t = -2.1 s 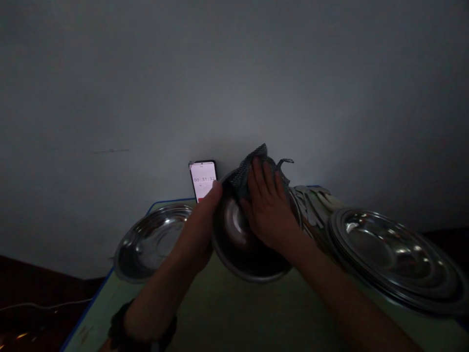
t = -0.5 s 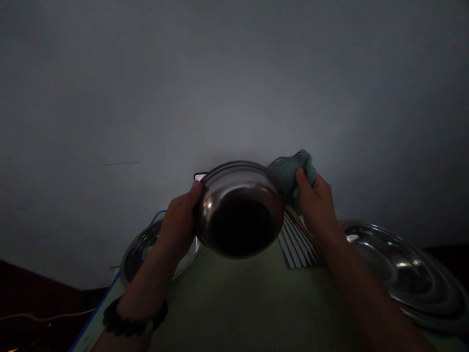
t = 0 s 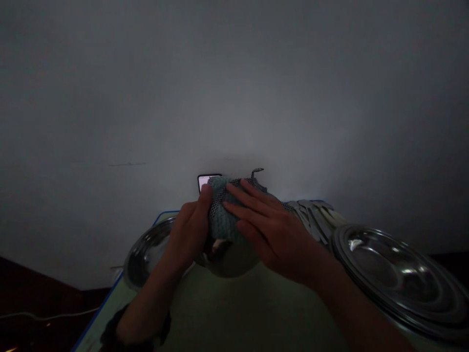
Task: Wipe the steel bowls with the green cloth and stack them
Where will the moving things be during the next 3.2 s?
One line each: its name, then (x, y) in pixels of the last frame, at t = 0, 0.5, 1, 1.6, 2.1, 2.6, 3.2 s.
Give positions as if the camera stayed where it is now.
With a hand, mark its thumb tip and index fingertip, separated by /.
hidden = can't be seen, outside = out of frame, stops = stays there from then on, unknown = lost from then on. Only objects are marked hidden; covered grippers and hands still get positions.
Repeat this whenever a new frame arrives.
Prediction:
steel bowl: (232, 244) (231, 249) (232, 211) (236, 201) (239, 235) (226, 204) (222, 196)
green cloth: (229, 205) (239, 224) (258, 194) (226, 196) (238, 201) (272, 181) (223, 209)
left hand: (207, 184)/(215, 221) (222, 190)/(217, 227) (195, 186)/(212, 187) (204, 190)/(225, 185) (214, 196)/(224, 228) (180, 181)/(196, 189) (193, 188)/(216, 207)
right hand: (236, 228)/(221, 204) (247, 215)/(234, 204) (266, 199)/(261, 173) (226, 223)/(226, 190) (246, 210)/(235, 187) (274, 193)/(263, 193) (228, 235)/(228, 196)

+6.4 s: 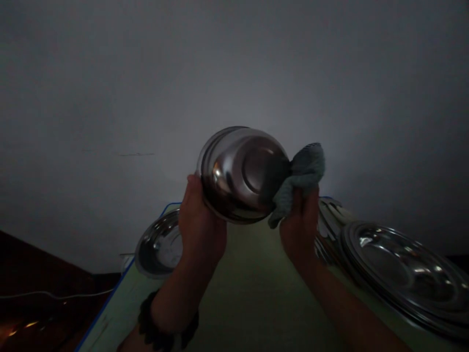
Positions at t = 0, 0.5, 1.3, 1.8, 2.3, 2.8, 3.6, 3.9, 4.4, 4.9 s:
steel bowl: (243, 175) (244, 181) (244, 190) (244, 178) (254, 194) (261, 185) (250, 247) (257, 220) (239, 192) (270, 209)
green cloth: (297, 178) (259, 189) (300, 177) (254, 199) (287, 179) (251, 192) (274, 212) (303, 189) (280, 206) (265, 250)
left hand: (192, 175)/(211, 173) (244, 192)/(257, 196) (203, 171)/(214, 169) (214, 179)/(234, 174) (220, 173)/(238, 184) (222, 185)/(241, 189) (252, 208)/(237, 235) (224, 180)/(222, 204) (197, 186)/(211, 181) unknown
right hand: (292, 192)/(302, 163) (249, 215)/(245, 185) (297, 172)/(280, 153) (241, 217)/(260, 176) (292, 178)/(290, 145) (240, 214)/(237, 176) (262, 203)/(271, 217) (289, 176)/(284, 189) (269, 198)/(261, 187) (273, 226)/(267, 218)

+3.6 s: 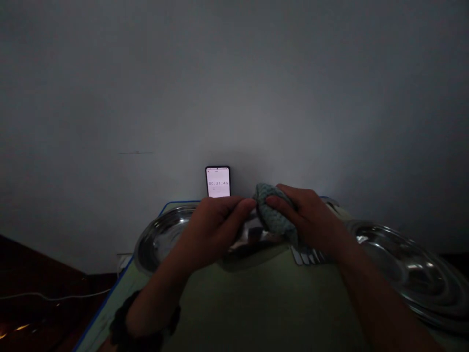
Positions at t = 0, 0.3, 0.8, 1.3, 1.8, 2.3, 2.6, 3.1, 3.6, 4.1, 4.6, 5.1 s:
steel bowl: (252, 242) (259, 217) (240, 191) (271, 207) (318, 233) (326, 210) (316, 210) (325, 230) outside outside (325, 342) (402, 282)
green cloth: (274, 210) (302, 188) (279, 205) (264, 249) (262, 242) (259, 235) stops
stack of nested steel bowls: (407, 270) (407, 270) (407, 270) (407, 270) (407, 270) (385, 258) (388, 256) (423, 263) (377, 286) (336, 289) (316, 304) (388, 257)
left hand: (255, 205)/(240, 232) (227, 177)/(225, 202) (198, 185)/(212, 179) unknown
right hand: (265, 200)/(272, 214) (290, 174)/(284, 188) (270, 196)/(261, 185) (273, 224)/(266, 217) (346, 224)/(332, 213) (399, 251)/(394, 244) (418, 259)/(407, 249) (449, 262)/(429, 245) (414, 268)/(399, 250) (366, 268)/(355, 255) (340, 280)/(326, 258) (409, 240)/(407, 243)

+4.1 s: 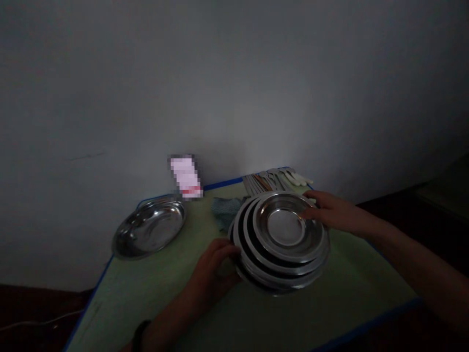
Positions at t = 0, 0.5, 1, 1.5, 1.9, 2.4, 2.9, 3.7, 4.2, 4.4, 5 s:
steel bowl: (270, 274) (271, 270) (321, 216) hidden hidden hidden hidden hidden hidden hidden hidden
green cloth: (227, 212) (227, 212) (227, 212) (227, 212) (225, 215) (224, 213) (215, 178) (224, 231) (226, 227) (211, 222) (214, 196)
stack of nested steel bowls: (282, 235) (272, 250) (318, 202) (328, 201) (325, 209) stops
steel bowl: (150, 227) (150, 227) (150, 227) (150, 227) (146, 227) (171, 243) (207, 248) (221, 260) (224, 255) (221, 260) (171, 187)
left hand: (240, 270)/(240, 250) (229, 259)/(232, 255) (287, 197)/(284, 205) (296, 192)/(293, 204) (188, 199)/(183, 194) (152, 224)/(155, 223) (187, 219)/(181, 222) (201, 227)/(201, 230) (200, 231)/(201, 232) (199, 232)/(201, 233) (140, 190)/(132, 210)
right hand: (297, 213)/(294, 207) (283, 227)/(278, 215) (329, 186)/(331, 190) unknown

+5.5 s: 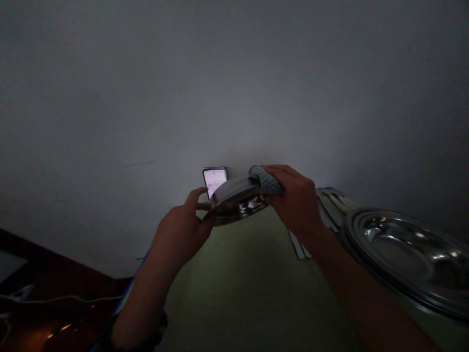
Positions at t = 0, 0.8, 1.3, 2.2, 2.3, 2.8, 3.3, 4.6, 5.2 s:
green cloth: (265, 180) (258, 194) (270, 181) (258, 215) (261, 210) (249, 197) (256, 213) hidden (259, 183)
steel bowl: (240, 200) (238, 166) (246, 209) (234, 210) (236, 208) (235, 212) (233, 204) (226, 178) (234, 208)
left hand: (214, 213)/(208, 197) (211, 188)/(213, 199) (230, 212)/(227, 193) (219, 215)/(221, 211) (220, 215)/(220, 208) (216, 213)/(223, 196) (210, 203)/(215, 203) (208, 189)/(210, 182) (222, 205)/(223, 187)
right hand: (272, 187)/(256, 172) (260, 182)/(253, 178) (275, 190)/(257, 182) (257, 206)/(254, 210) (258, 203)/(254, 204) (259, 206)/(244, 188) (253, 202)/(248, 206) unknown

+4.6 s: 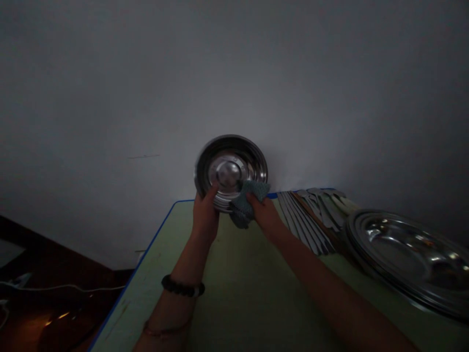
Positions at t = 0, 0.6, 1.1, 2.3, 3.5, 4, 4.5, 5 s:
green cloth: hidden (264, 179) (257, 188) (274, 190) (229, 221) (252, 199) (218, 213) (266, 184)
steel bowl: (231, 173) (239, 203) (239, 208) (222, 204) hidden (258, 205) (251, 209) (243, 214)
left hand: (213, 183)/(214, 177) (227, 199)/(228, 181) (229, 198)/(234, 188) (204, 185)/(209, 182) unknown

